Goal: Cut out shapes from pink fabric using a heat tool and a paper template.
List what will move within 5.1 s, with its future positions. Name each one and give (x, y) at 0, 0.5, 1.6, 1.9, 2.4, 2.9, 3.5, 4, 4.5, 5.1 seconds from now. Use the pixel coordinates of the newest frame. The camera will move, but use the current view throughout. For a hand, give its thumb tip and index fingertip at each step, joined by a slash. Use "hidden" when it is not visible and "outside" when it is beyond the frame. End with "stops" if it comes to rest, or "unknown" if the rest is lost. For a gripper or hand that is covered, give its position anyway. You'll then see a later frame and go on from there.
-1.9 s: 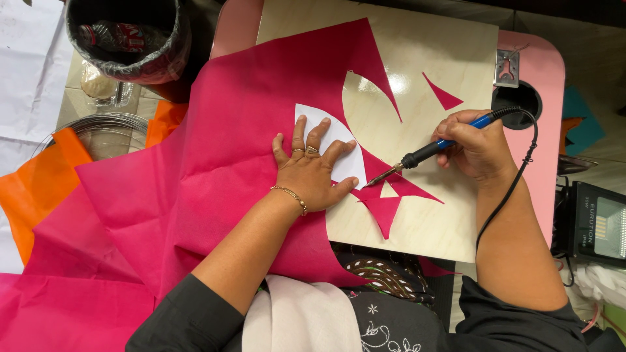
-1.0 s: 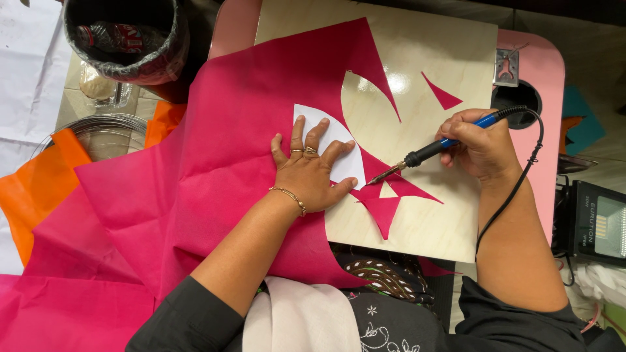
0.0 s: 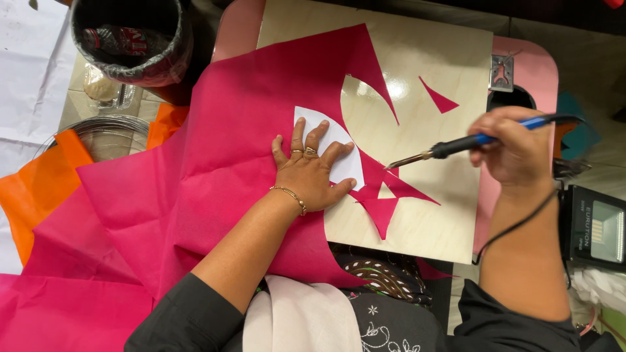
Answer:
blue and black soldering iron: (473, 141) (532, 204) (336, 226) (326, 220) (322, 216) (322, 214) (320, 215) (319, 215) (319, 217) (331, 221)
left hand: (355, 182)/(349, 149) (351, 182)/(350, 149) (313, 141)/(328, 145) (311, 140)/(324, 147) (312, 142)/(334, 146) (312, 141)/(330, 147) (313, 142)/(334, 146) (313, 143)/(335, 146) (309, 139)/(327, 149) (311, 142)/(333, 148)
right hand: (485, 125)/(485, 130) (564, 201)/(556, 218) (333, 235)/(344, 232) (321, 231)/(333, 227) (317, 226)/(328, 223) (316, 224)/(328, 223) (315, 224)/(326, 222) (312, 222)/(325, 224) (317, 222)/(329, 225) (328, 223)/(339, 225)

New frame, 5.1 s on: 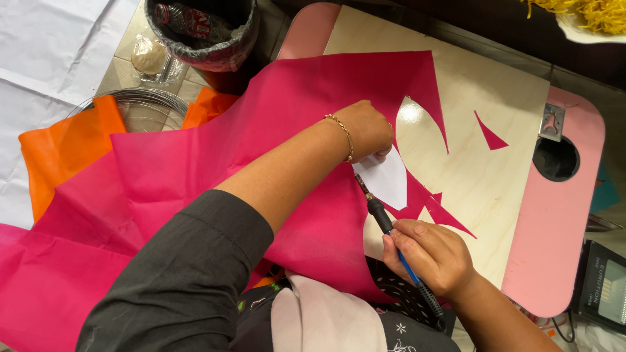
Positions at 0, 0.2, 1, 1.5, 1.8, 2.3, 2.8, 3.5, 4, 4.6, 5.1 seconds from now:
blue and black soldering iron: (389, 233) (388, 231) (384, 230) (395, 231) (401, 233) (408, 237) (398, 240) (402, 238) (406, 242) (411, 243) (416, 242)
left hand: (356, 151)/(376, 161) (355, 150)/(373, 161) (356, 150)/(372, 161) (355, 154)/(375, 161) (357, 160)/(375, 162) (354, 160)/(373, 163) (355, 160)/(373, 163) (353, 159)/(372, 164) (354, 158)/(373, 163) (355, 165)/(369, 165) (357, 167)/(372, 163)
right hand: (387, 235)/(397, 238) (384, 235)/(394, 237) (381, 234)/(391, 237) (392, 235)/(402, 239) (399, 234)/(409, 239) (407, 236)/(415, 241) (396, 244)/(406, 245) (400, 241)/(410, 243) (401, 248)/(413, 248) (408, 251)/(420, 248) (413, 250)/(426, 247)

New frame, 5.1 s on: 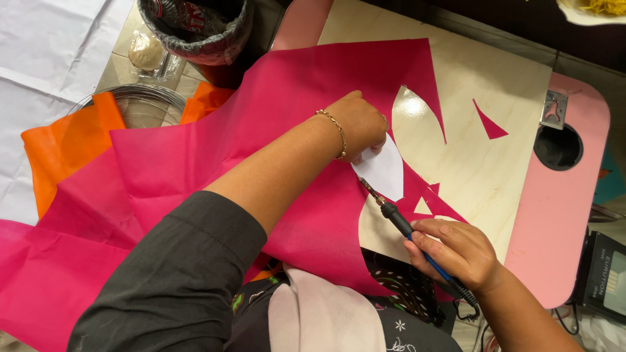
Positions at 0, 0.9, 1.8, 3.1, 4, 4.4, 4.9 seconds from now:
blue and black soldering iron: (410, 233) (417, 240) (410, 235) (424, 240) (433, 239) (438, 240) (438, 238)
left hand: (353, 159)/(369, 155) (355, 165)/(369, 153) (355, 165)/(368, 154) (361, 171)/(366, 155) stops
right hand: (407, 241)/(420, 237) (416, 246)/(425, 244) (407, 242)/(418, 240) (423, 247)/(435, 245) (431, 247)/(442, 244) (437, 245)/(446, 243) (436, 244)/(445, 241)

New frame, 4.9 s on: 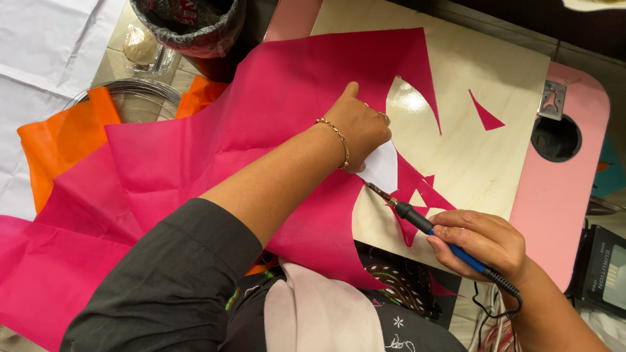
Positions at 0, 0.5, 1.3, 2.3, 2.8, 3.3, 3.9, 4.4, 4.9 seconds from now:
blue and black soldering iron: (431, 230) (430, 225) (439, 226) (443, 228) (429, 223) (434, 223) (441, 226) (446, 228) (449, 230)
right hand: (430, 236)/(439, 233) (425, 232)/(437, 228) (439, 232)/(447, 229) (441, 233)/(447, 231) (426, 231)/(432, 226) (431, 231)/(438, 227) (439, 233)/(445, 229) (445, 233)/(450, 230) (447, 235)/(452, 232)

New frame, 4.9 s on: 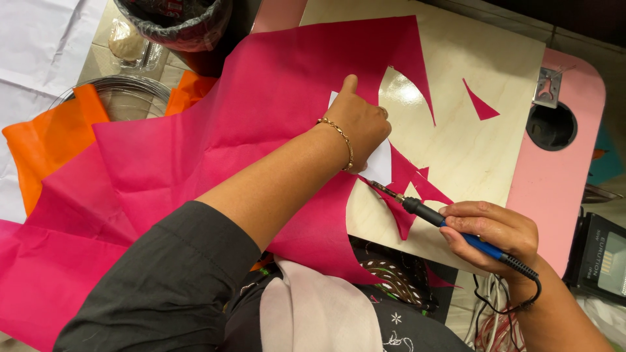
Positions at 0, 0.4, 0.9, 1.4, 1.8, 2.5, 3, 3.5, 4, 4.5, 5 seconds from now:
blue and black soldering iron: (444, 223) (444, 222) (447, 223) (454, 225) (460, 227) (468, 229) (471, 229) (464, 223) (441, 213) (444, 215) (454, 220)
left hand: (358, 158)/(366, 141) (356, 156)/(367, 140) (365, 163)/(367, 140) (359, 158)/(366, 150) (356, 161)/(366, 152) (360, 159)/(366, 151) (365, 162)/(365, 150) (363, 154)/(365, 145) (360, 150)/(366, 143) (356, 145)/(365, 144) (355, 147)/(364, 145)
right hand: (443, 228)/(448, 225) (441, 227)/(449, 225) (445, 229)/(451, 224) (451, 229)/(457, 226) (457, 232)/(463, 227) (465, 235)/(470, 231) (468, 234)/(473, 230) (462, 227)/(468, 224) (439, 217)/(444, 213) (443, 220)/(448, 215) (452, 224)/(457, 220)

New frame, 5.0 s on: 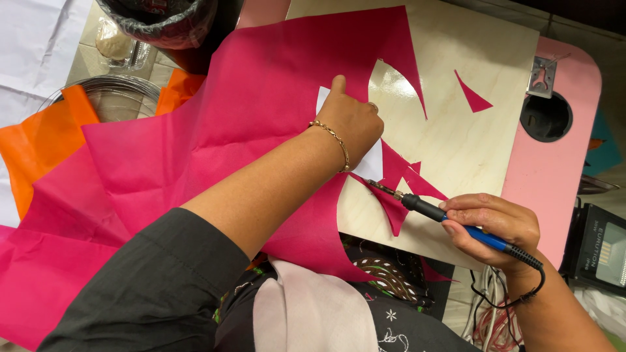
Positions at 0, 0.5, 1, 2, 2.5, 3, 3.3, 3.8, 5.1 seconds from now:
blue and black soldering iron: (445, 217) (455, 220) (460, 222) (572, 182) (565, 111) (542, 108) (537, 114) stops
left hand: (345, 144)/(356, 141) (344, 146)/(356, 141) (342, 145)/(355, 144) (351, 157)/(352, 137) (350, 155)/(342, 141) (359, 161)/(344, 137) (366, 164)/(351, 121) (362, 162)/(367, 132) (363, 168)/(363, 136)
right hand: (444, 221)/(449, 216) (453, 226)/(458, 220) (457, 227)/(463, 222) (555, 185)/(567, 187) (574, 124)/(556, 119) (540, 133)/(528, 117) (566, 130)/(549, 113) (392, 164)/(400, 154) (390, 156)/(396, 162)

